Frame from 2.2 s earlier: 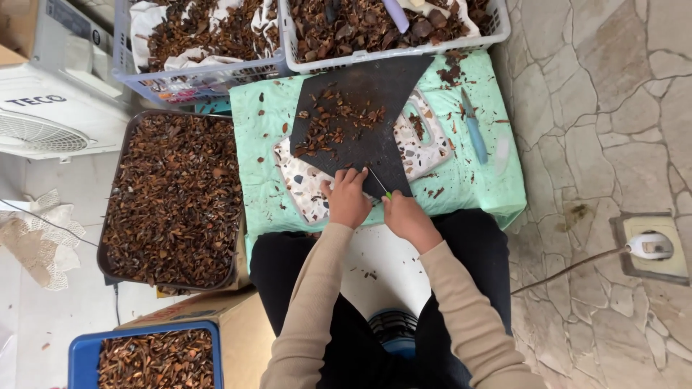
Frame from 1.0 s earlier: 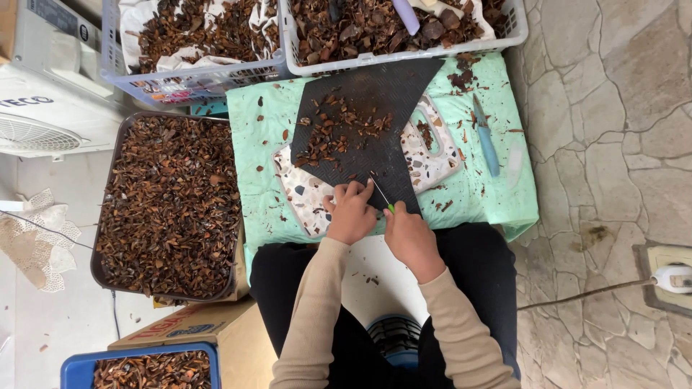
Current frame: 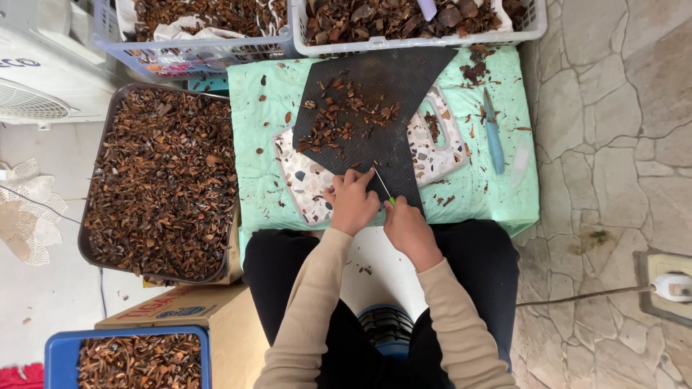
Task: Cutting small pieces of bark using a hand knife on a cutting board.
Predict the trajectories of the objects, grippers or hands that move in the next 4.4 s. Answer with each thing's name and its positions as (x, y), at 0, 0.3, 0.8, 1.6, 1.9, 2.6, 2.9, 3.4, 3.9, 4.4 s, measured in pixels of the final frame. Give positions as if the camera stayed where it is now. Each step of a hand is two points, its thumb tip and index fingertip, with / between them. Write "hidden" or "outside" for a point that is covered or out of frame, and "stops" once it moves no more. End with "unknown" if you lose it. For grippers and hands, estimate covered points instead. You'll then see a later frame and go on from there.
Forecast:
green-handled knife: (386, 191) (383, 191) (394, 208) (400, 198) (422, 174) (406, 166) (399, 167) (450, 202) (512, 226) (510, 240)
small brown bark piece: (374, 166) (373, 167) (377, 178) (382, 179) hidden hidden hidden hidden hidden hidden
left hand: (370, 195)/(372, 173) (366, 200)/(371, 175) (368, 201)/(373, 186) (381, 179)/(385, 178) (363, 172)/(365, 169) (381, 181)/(380, 169) (384, 181)/(387, 173) (391, 176)/(387, 175) (356, 182)/(355, 181) outside
right hand: (388, 202)/(396, 212) (385, 205)/(396, 211) (395, 226)/(401, 230) (404, 217)/(405, 228) (413, 192)/(413, 207) (397, 184)/(395, 188) (394, 187)/(395, 193) (429, 209)/(436, 216) (476, 239)/(489, 254) (479, 258)/(494, 274)

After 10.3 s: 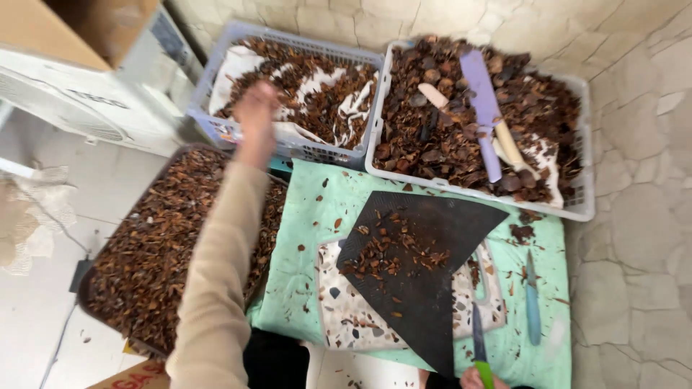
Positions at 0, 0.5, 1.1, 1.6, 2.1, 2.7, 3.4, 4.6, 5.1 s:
green-handled knife: hidden hidden hidden (512, 327) (468, 301) (437, 354) (460, 334) (433, 334) (431, 325)
left hand: (273, 85)/(275, 92) (372, 274)/(380, 268) (366, 280)/(389, 281) (385, 286)/(411, 276) (413, 291)/(421, 288) (400, 297)/(397, 289) (411, 311)/(412, 304) (422, 308)/(418, 310) (420, 305)/(415, 309)

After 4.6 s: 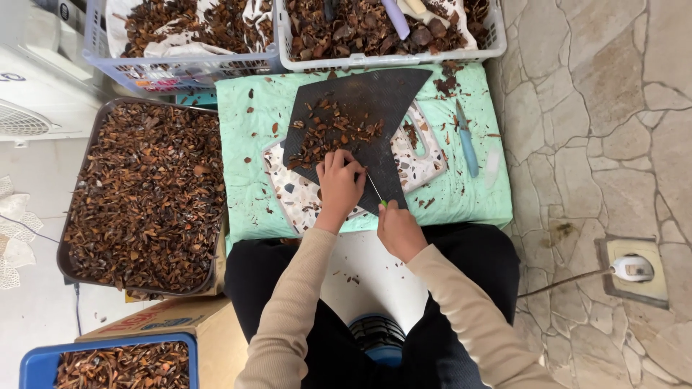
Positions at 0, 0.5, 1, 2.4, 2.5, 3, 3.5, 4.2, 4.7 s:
green-handled knife: (377, 192) (376, 187) (379, 189) (380, 191) (379, 190) (378, 190) (377, 191) (372, 190) (396, 192)
left hand: (362, 173)/(358, 175) (359, 171)/(355, 175) (359, 170)/(356, 173) (359, 177)/(361, 177) (357, 180)/(361, 176) (354, 184)/(360, 174) (352, 184)/(359, 174) (356, 185)/(358, 177) (352, 176)/(355, 175)
right hand: (380, 208)/(387, 218) (378, 200)/(388, 208) (384, 201)/(389, 219) (382, 205)/(391, 212) (381, 204)/(389, 211) (382, 204)/(390, 213) (381, 202)/(390, 212) (374, 201)/(387, 202) (396, 203)/(405, 214)

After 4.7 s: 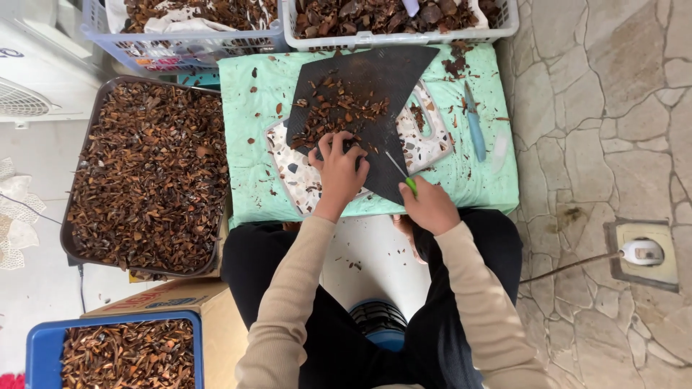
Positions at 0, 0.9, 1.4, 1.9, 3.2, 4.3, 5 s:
green-handled knife: (403, 174) (427, 170) (444, 182) (415, 183) (402, 190) (392, 190) (390, 186)
left hand: (359, 158)/(362, 157) (382, 147)/(372, 151) (100, 339)/(104, 355) (195, 258)/(186, 273) (365, 176)/(372, 173) (369, 179)/(367, 178) (370, 180)/(369, 179)
right hand: (403, 186)/(413, 197) (423, 184)/(430, 191) (438, 195)/(456, 207) (416, 198)/(423, 205) (408, 202)/(415, 209) (405, 201)/(410, 214) (402, 195)/(404, 207)

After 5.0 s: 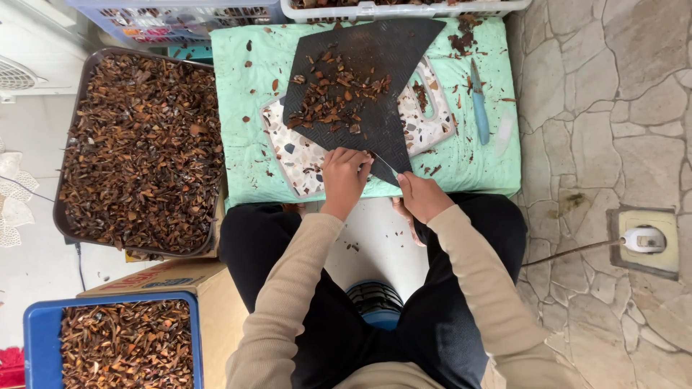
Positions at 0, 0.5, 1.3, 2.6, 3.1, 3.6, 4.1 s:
green-handled knife: (390, 168) (387, 166) (381, 169) (400, 141) (379, 148) (406, 143) (411, 139)
left hand: (370, 161)/(369, 159) (370, 161)/(369, 159) (368, 162)/(368, 160) (329, 138)/(323, 133) (324, 120)/(322, 110) (309, 125)/(307, 103) (326, 108)/(320, 99)
right hand: (403, 177)/(404, 189) (392, 178)/(402, 186) (385, 179)/(396, 189) (402, 150)/(406, 171) (377, 159)/(386, 172) (409, 154)/(415, 171) (414, 155)/(423, 168)

